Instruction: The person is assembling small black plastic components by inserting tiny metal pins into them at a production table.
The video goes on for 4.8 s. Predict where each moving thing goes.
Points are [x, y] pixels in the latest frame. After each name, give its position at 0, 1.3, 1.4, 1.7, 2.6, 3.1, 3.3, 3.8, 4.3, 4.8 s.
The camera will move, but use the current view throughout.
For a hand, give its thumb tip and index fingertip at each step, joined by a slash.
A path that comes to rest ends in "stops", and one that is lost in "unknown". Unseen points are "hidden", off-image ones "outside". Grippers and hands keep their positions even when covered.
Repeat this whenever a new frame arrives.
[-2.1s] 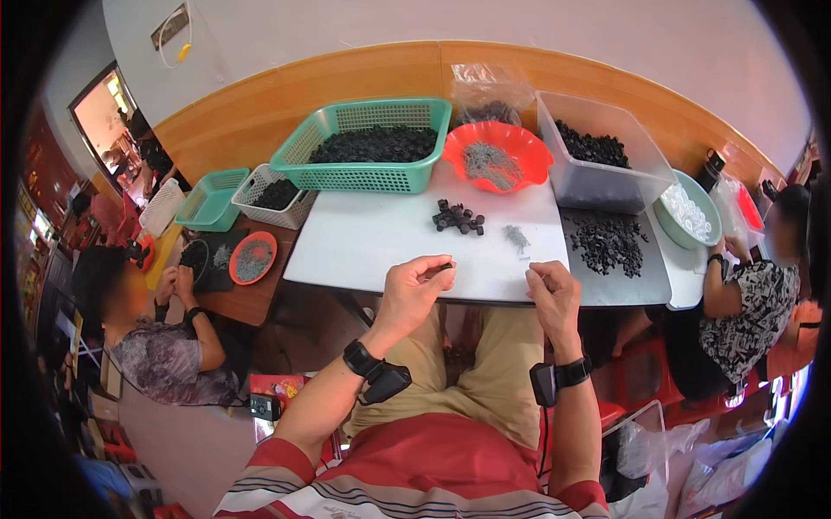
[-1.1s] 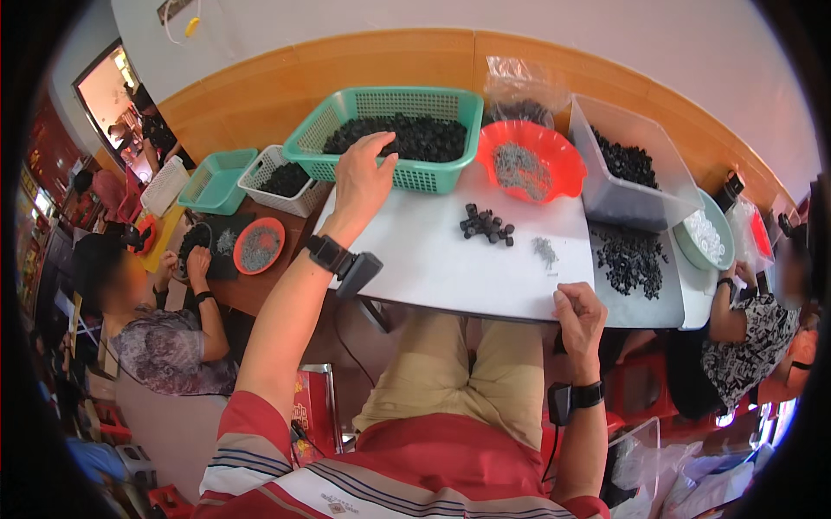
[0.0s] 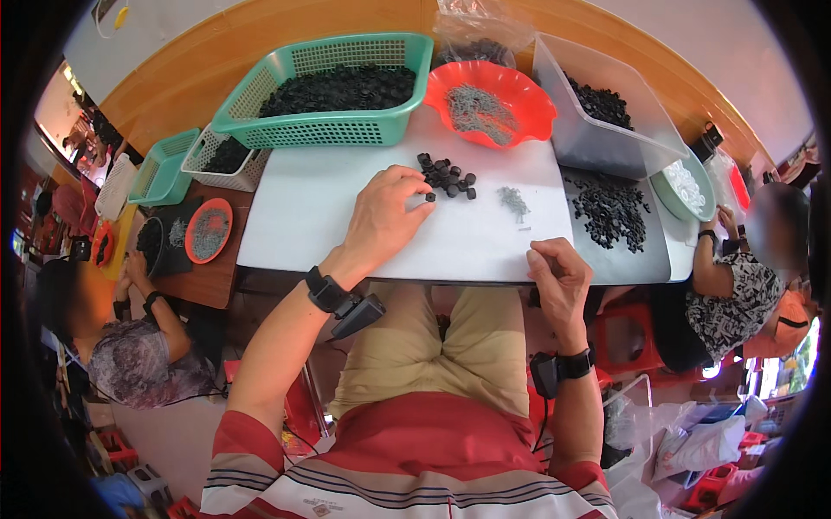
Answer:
small black plastic insert: [430, 197] [463, 242] [464, 243] [467, 248] [467, 257] [468, 256] [473, 259] [479, 264] [488, 262] [492, 256]
tiny metal pin: [525, 230] [497, 242] [492, 244] [474, 250] hidden hidden hidden hidden hidden hidden
left hand: [426, 205]/[424, 192] [461, 253]/[461, 236] [462, 253]/[461, 237] [463, 258]/[465, 239] [463, 265]/[464, 252] [468, 266]/[468, 252] [475, 269]/[473, 256] [480, 271]/[479, 259] [474, 255]/[484, 250] [478, 248]/[487, 241]
right hand: [532, 256]/[532, 251] [514, 246]/[518, 236] [507, 247]/[512, 237] [484, 252]/[493, 244] [479, 259]/[487, 251] [481, 253]/[490, 248] [483, 253]/[492, 250] [487, 276]/[482, 252] [482, 275]/[492, 248] [491, 264]/[497, 249]

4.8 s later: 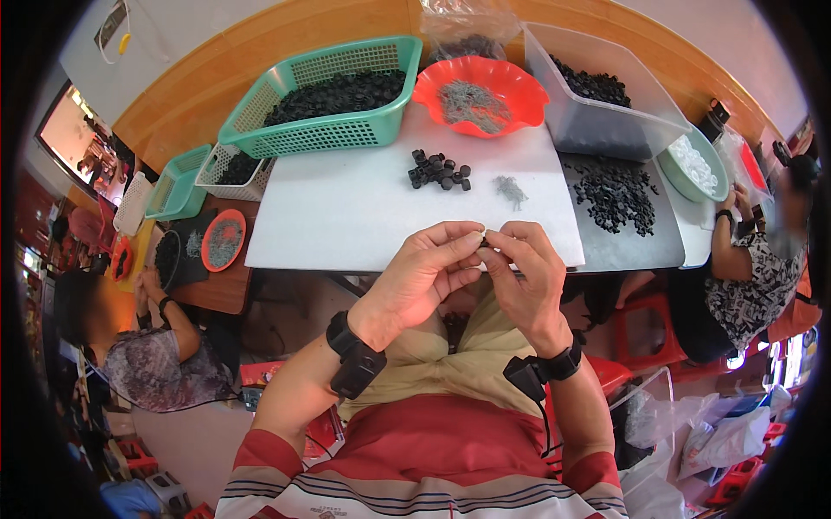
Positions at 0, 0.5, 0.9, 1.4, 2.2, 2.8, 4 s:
small black plastic insert: [484, 243] [490, 240] [519, 229] [531, 239] [537, 240] [533, 240] [488, 237]
tiny metal pin: hidden hidden [511, 225] [523, 234] [530, 234] [524, 236] hidden
round black plastic cap: hidden hidden hidden hidden [472, 214] [471, 215] [474, 233]
left hand: [469, 235]/[480, 228] [474, 235]/[483, 229] [473, 216]/[468, 195] [463, 199]/[465, 190] [471, 220]/[472, 204] [467, 223]/[470, 212] [454, 232]/[470, 216]
right hand: [485, 251]/[488, 234] [488, 247]/[493, 230] [513, 238]/[523, 223] [527, 245]/[533, 233] [534, 247]/[538, 234] [530, 249]/[534, 235] [488, 247]/[493, 229]

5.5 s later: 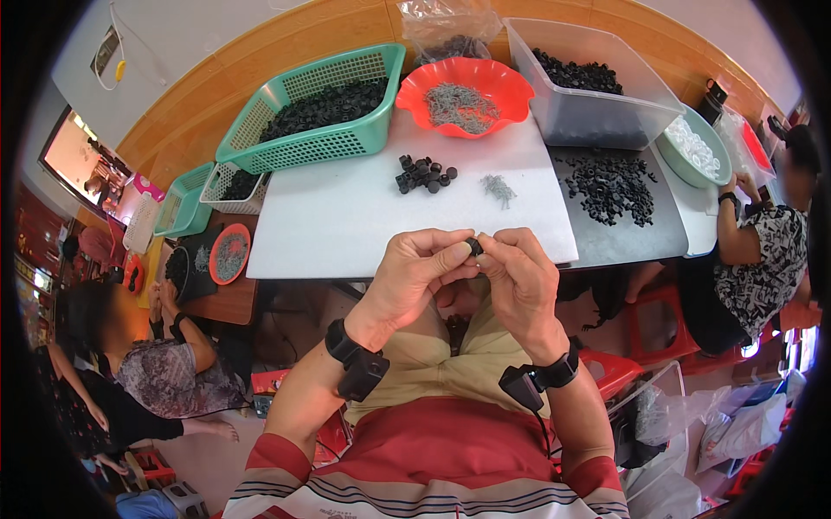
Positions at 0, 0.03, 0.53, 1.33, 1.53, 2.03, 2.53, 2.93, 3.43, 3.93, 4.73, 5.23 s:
small black plastic insert: [476, 248] [477, 248] [481, 260] [476, 290] [475, 297] [422, 217] hidden hidden hidden hidden hidden hidden
round black plastic cap: [471, 245] [471, 245] [477, 258] [474, 290] [473, 297] [419, 217] hidden hidden hidden hidden hidden hidden
small black plastic insert: hidden hidden hidden hidden hidden hidden hidden [410, 191] [415, 209] hidden hidden hidden
tiny metal pin: hidden hidden hidden hidden hidden hidden hidden hidden hidden hidden [509, 215] [477, 241]
left hand: [460, 247]/[472, 236] [460, 248]/[472, 236] [465, 266]/[475, 253] [461, 290]/[464, 266] [463, 292]/[465, 275] [423, 227]/[420, 215] [355, 142]/[348, 127] [409, 202]/[406, 188] [419, 213]/[417, 208] [444, 233]/[447, 224] [458, 238]/[461, 230] [470, 240]/[474, 243]
right hand: [482, 255]/[480, 236] [482, 256]/[480, 237] [482, 266]/[484, 250] [467, 304]/[463, 277] [465, 306]/[464, 287] [472, 302]/[475, 273] [486, 283]/[486, 266] [485, 284]/[484, 268] [521, 237]/[522, 222] [517, 207]/[517, 204] [520, 217]/[526, 205] [484, 253]/[485, 240]

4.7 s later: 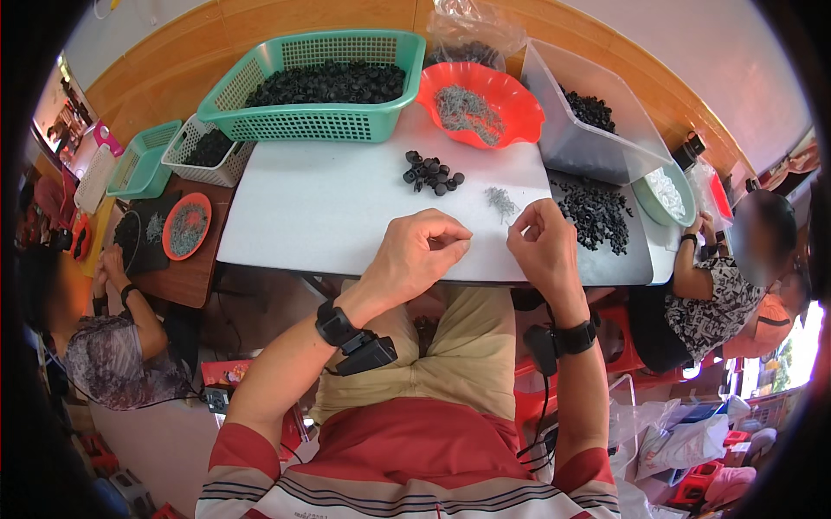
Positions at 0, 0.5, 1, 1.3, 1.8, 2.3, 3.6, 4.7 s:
small black plastic insert: hidden hidden [485, 264] [483, 264] [481, 265] [481, 271] [483, 270] [509, 264]
tiny metal pin: [508, 228] [486, 251] hidden hidden hidden hidden hidden [500, 258]
left hand: [462, 245]/[464, 237] [481, 250]/[480, 253] [475, 246]/[486, 254] [457, 249]/[461, 247] [473, 275]/[474, 251] [477, 282]/[480, 251] [471, 271]/[473, 254] [436, 201]/[445, 186]
right hand: [518, 232]/[526, 221] [490, 263]/[496, 252] [488, 269]/[492, 256] [477, 262]/[476, 252] [498, 277]/[497, 266] [497, 281]/[499, 274] [485, 283]/[487, 265] [501, 273]/[517, 257]

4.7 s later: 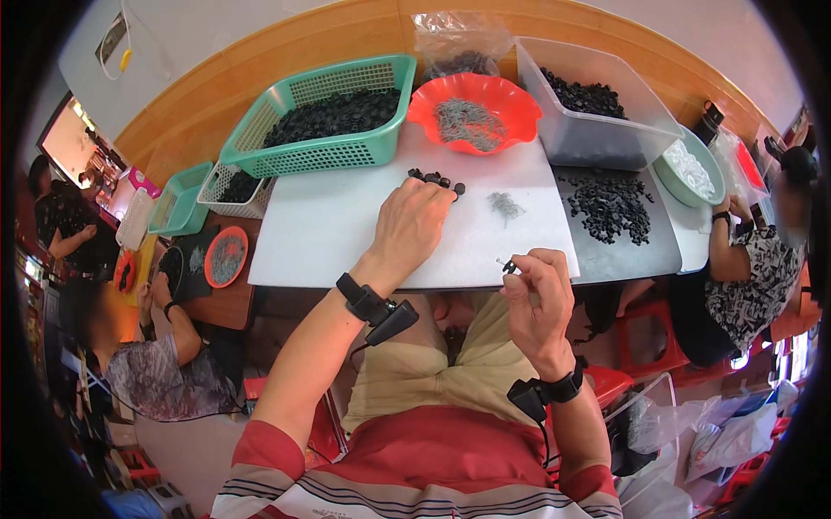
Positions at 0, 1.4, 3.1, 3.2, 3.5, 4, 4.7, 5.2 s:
small black plastic insert: [509, 267] [519, 269] [485, 265] [484, 266] [481, 268] [477, 270] [486, 274] [490, 276]
tiny metal pin: [500, 262] [509, 265] [477, 263] [477, 263] hidden hidden hidden hidden
round black plastic cap: hidden [445, 218] [466, 258] [467, 259] [469, 262] [471, 267] [482, 270] [486, 272]
left hand: [442, 214]/[448, 198] [444, 227]/[447, 212] [447, 254]/[464, 242] [447, 255]/[464, 243] [450, 259]/[465, 247] [454, 265]/[466, 255] [465, 269]/[477, 257] [469, 275]/[481, 261]
right hand: [504, 276]/[516, 259] [512, 278]/[522, 262] [485, 275]/[491, 258] [484, 275]/[490, 259] [481, 277]/[483, 258] [479, 279]/[482, 261] [489, 280]/[491, 262] [491, 283]/[496, 264]

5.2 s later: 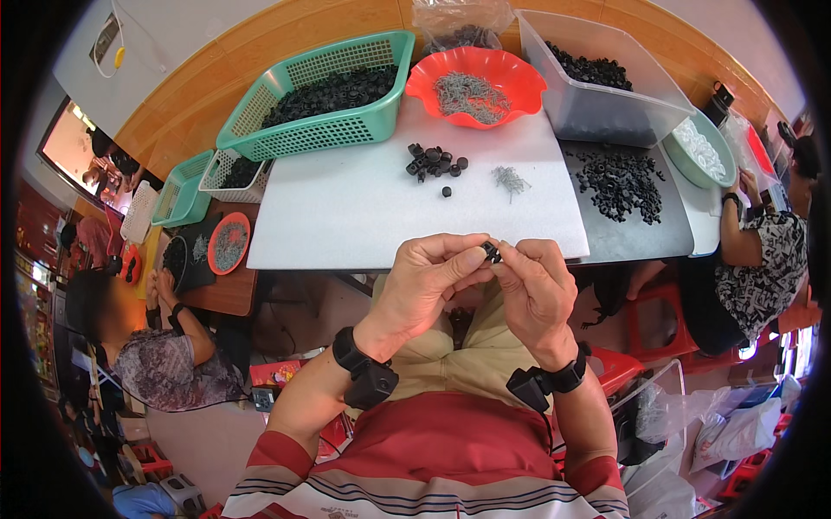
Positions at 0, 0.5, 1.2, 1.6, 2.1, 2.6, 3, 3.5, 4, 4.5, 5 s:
small black plastic insert: [495, 254] [496, 256] [496, 259] [497, 262] [499, 266] [503, 270] [501, 270] [500, 272] [500, 289] [494, 301] [490, 305]
round black plastic cap: [490, 250] [493, 252] [493, 256] [495, 260] [496, 265] [501, 268] [499, 269] [497, 271] [497, 289] [493, 301] [489, 305]
left hand: [472, 254]/[485, 239] [476, 256]/[487, 241] [477, 255]/[490, 244] [480, 257]/[492, 248] [486, 266]/[495, 256] [490, 271]/[500, 261] [490, 274]/[498, 261] [487, 276]/[495, 265] [490, 286]/[488, 264] [484, 297]/[484, 275] [479, 302]/[480, 282]
right hand: [496, 263]/[500, 242] [503, 262]/[502, 244] [501, 268]/[500, 250] [502, 270]/[502, 255] [504, 270]/[502, 255] [503, 274]/[507, 262] [502, 275]/[507, 264] [503, 277]/[508, 266] [492, 302]/[489, 274] [486, 313]/[486, 293] [481, 317]/[481, 296]

